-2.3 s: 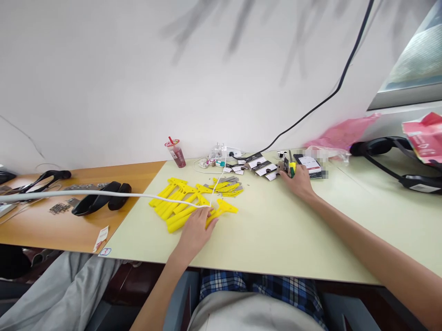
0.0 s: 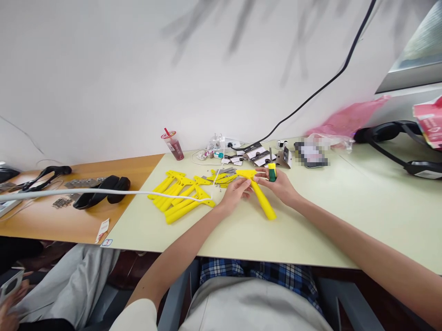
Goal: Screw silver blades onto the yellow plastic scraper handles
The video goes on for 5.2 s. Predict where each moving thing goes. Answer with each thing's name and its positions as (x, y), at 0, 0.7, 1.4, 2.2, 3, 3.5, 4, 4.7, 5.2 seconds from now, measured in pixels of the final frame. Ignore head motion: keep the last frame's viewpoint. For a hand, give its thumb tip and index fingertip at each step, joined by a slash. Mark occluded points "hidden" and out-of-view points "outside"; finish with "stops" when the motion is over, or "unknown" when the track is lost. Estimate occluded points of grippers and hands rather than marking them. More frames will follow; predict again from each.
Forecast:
yellow plastic scraper handle: (259, 192) (257, 192) (258, 195) (257, 199) (256, 202) (256, 202) (258, 202) (261, 199) (263, 193)
green and yellow screwdriver: (272, 169) (276, 168) (274, 169) (271, 172) (269, 174) (269, 173) (271, 171) (280, 166) (285, 161)
silver scraper blade: hidden hidden hidden hidden (222, 173) (225, 166) (249, 178) (250, 174) (255, 168)
left hand: (255, 179)/(253, 184) (219, 177)/(221, 171) (219, 177)/(221, 174) (219, 176)/(222, 174) (224, 174)/(221, 174) (231, 166)/(228, 169) (247, 180)/(240, 182) (235, 166)/(236, 168) (216, 159)/(217, 161)
right hand: (252, 181)/(261, 175) (256, 178)/(271, 176) (257, 176)/(269, 177) (253, 176)/(266, 177) (253, 178)/(265, 178) (252, 177)/(265, 178) (254, 180)/(266, 177) (260, 173)/(273, 173) (264, 168)/(278, 168)

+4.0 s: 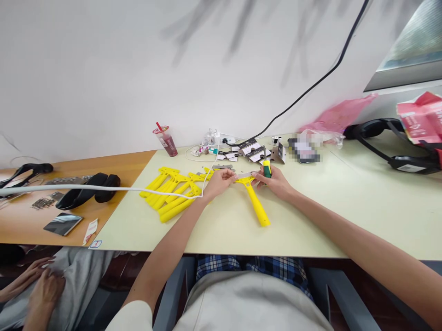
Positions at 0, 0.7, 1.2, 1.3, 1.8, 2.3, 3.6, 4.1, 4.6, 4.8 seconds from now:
yellow plastic scraper handle: (253, 199) (257, 195) (259, 189) (258, 194) (255, 202) (254, 203) (253, 200) (255, 197) (256, 193) (261, 189)
green and yellow screwdriver: (267, 167) (275, 162) (281, 157) (275, 161) (266, 169) (265, 171) (266, 168) stops
silver scraper blade: (244, 175) (246, 170) (250, 164) (248, 170) (244, 179) (243, 180) hidden hidden hidden hidden
small yellow plastic clamp plate: hidden hidden hidden hidden (214, 176) (218, 164) (247, 177) (245, 177) (248, 169) (246, 170)
left hand: (243, 177)/(235, 179) (231, 162)/(231, 165) (211, 155)/(212, 158) (215, 161)/(215, 162) (215, 177)/(217, 175) (221, 157)/(219, 158) (243, 176)/(240, 175) (242, 175)/(238, 172) (241, 171)/(240, 166) (244, 174)/(242, 168)
right hand: (250, 177)/(262, 173) (256, 169)/(269, 169) (260, 164)/(273, 164) (255, 169)/(268, 168) (248, 178)/(260, 175) (247, 178)/(261, 175) (251, 177)/(261, 175) (253, 169)/(259, 174) (249, 178)/(254, 176) (250, 180)/(261, 174)

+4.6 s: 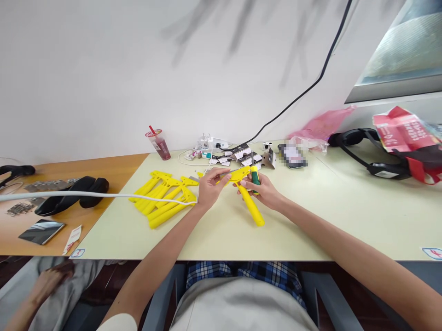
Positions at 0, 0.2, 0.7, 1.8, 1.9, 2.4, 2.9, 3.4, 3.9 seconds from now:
yellow plastic scraper handle: (247, 198) (251, 193) (255, 194) (259, 192) (258, 192) (257, 193) (258, 194) (258, 193) (261, 190)
green and yellow screwdriver: (254, 173) (257, 171) (258, 171) (266, 167) (265, 168) (263, 170) (261, 170) (263, 168) (268, 167)
left hand: (232, 175)/(232, 171) (235, 178)/(233, 172) (237, 182)/(235, 174) (227, 170)/(229, 170) (231, 173)/(232, 175) (233, 177)/(229, 182) (234, 178)/(233, 178) (230, 174)/(230, 172) (223, 177)/(219, 174)
right hand: (240, 183)/(245, 180) (241, 184)/(252, 179) (238, 183)/(252, 178) (244, 178)/(259, 175) (242, 180)/(256, 176) (241, 182)/(255, 177) (240, 182)/(254, 177) (242, 179)/(257, 176) (246, 174)/(260, 173)

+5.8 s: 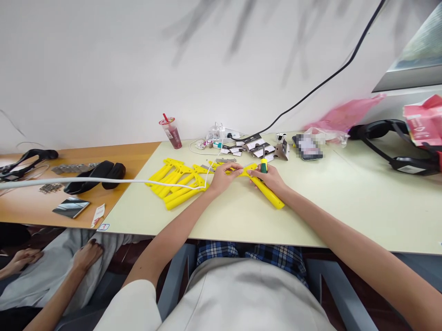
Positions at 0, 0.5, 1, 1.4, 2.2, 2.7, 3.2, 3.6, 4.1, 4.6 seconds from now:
yellow plastic scraper handle: (262, 187) (263, 187) (262, 187) (262, 186) (264, 186) (263, 186) (258, 185) (268, 178) (273, 172) (265, 177)
green and yellow screwdriver: (264, 165) (265, 164) (264, 166) (264, 165) (265, 165) (267, 164) (270, 164) (281, 159) (290, 152) (254, 183)
small yellow plastic clamp plate: (248, 170) (249, 169) (248, 169) (250, 168) (250, 168) (250, 167) (253, 162) (259, 157) (264, 150) (248, 169)
left hand: (245, 169)/(242, 170) (245, 173)/(240, 172) (246, 174)/(240, 174) (247, 175)/(241, 174) (248, 174)/(241, 174) (244, 172)/(244, 171) (247, 172)/(249, 164) (230, 156)/(231, 156) (246, 157)/(246, 156) (241, 168)/(244, 165)
right hand: (244, 173)/(258, 171) (244, 173)/(259, 170) (243, 174)/(258, 171) (244, 174)/(257, 172) (245, 173)/(258, 172) (246, 170)/(259, 169) (248, 169)/(262, 168) (256, 161)/(271, 163) (263, 156)/(279, 158) (257, 171)/(255, 172)

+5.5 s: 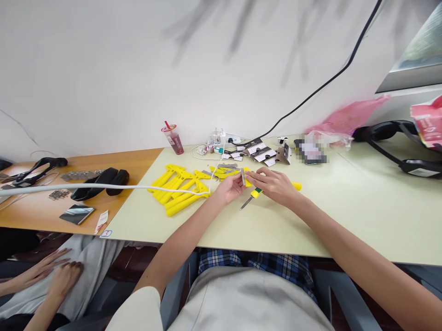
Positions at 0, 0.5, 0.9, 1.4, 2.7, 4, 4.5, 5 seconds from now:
yellow plastic scraper handle: (268, 182) (269, 182) (273, 187) (268, 179) (268, 192) (265, 195) stops
green and yellow screwdriver: (255, 194) (271, 175) (277, 166) (263, 184) (270, 170) (265, 174) stops
silver scraper blade: (243, 177) (251, 165) (255, 163) hidden (251, 169) (245, 174) stops
left hand: (242, 173)/(245, 170) (248, 174)/(245, 171) (250, 174)/(243, 170) (246, 176)/(247, 168) (222, 186)/(220, 184) (239, 176)/(233, 180) (244, 181)/(238, 182) (225, 182)/(222, 182)
right hand: (262, 180)/(243, 178) (253, 172)/(257, 177) (257, 168)/(260, 174) (265, 179)/(249, 169) (252, 174)/(254, 174) (247, 178)/(250, 179) (245, 181)/(248, 183) (250, 179)/(251, 178)

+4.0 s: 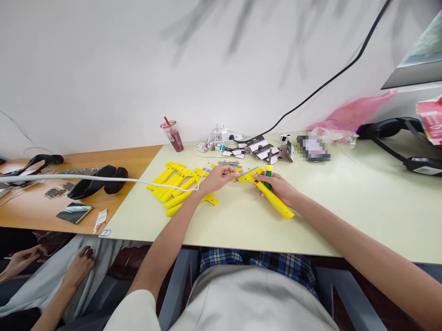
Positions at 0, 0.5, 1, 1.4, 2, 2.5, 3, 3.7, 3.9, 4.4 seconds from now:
yellow plastic scraper handle: (268, 193) (267, 196) (267, 194) (269, 194) (264, 203) (263, 203) (264, 202) (263, 202) (264, 197) (266, 191)
green and yellow screwdriver: (269, 172) (267, 173) (269, 171) (270, 171) (258, 177) (259, 177) (261, 175) (261, 177) (265, 174) (272, 168)
silver scraper blade: (248, 172) (249, 172) (249, 172) (250, 171) (238, 189) (238, 183) (241, 181) (240, 182) (245, 176) hidden
small yellow plastic clamp plate: (250, 176) (252, 176) (250, 175) (252, 175) (240, 191) (241, 187) (243, 185) (242, 186) (246, 180) (252, 171)
left hand: (242, 174)/(236, 178) (247, 179)/(240, 180) (227, 179)/(224, 180) (222, 182)/(221, 182) (253, 184)/(246, 185) (250, 177)/(244, 180) (251, 178)/(241, 183) (250, 180)/(239, 184) (240, 169)/(242, 171) (240, 171)/(237, 169)
right hand: (250, 176)/(253, 177) (247, 179)/(251, 181) (253, 176)/(254, 176) (254, 178)/(254, 178) (242, 191)/(246, 192) (242, 192)/(245, 192) (243, 190)/(249, 191) (243, 190)/(248, 192) (245, 184)/(251, 184) (253, 173)/(255, 172)

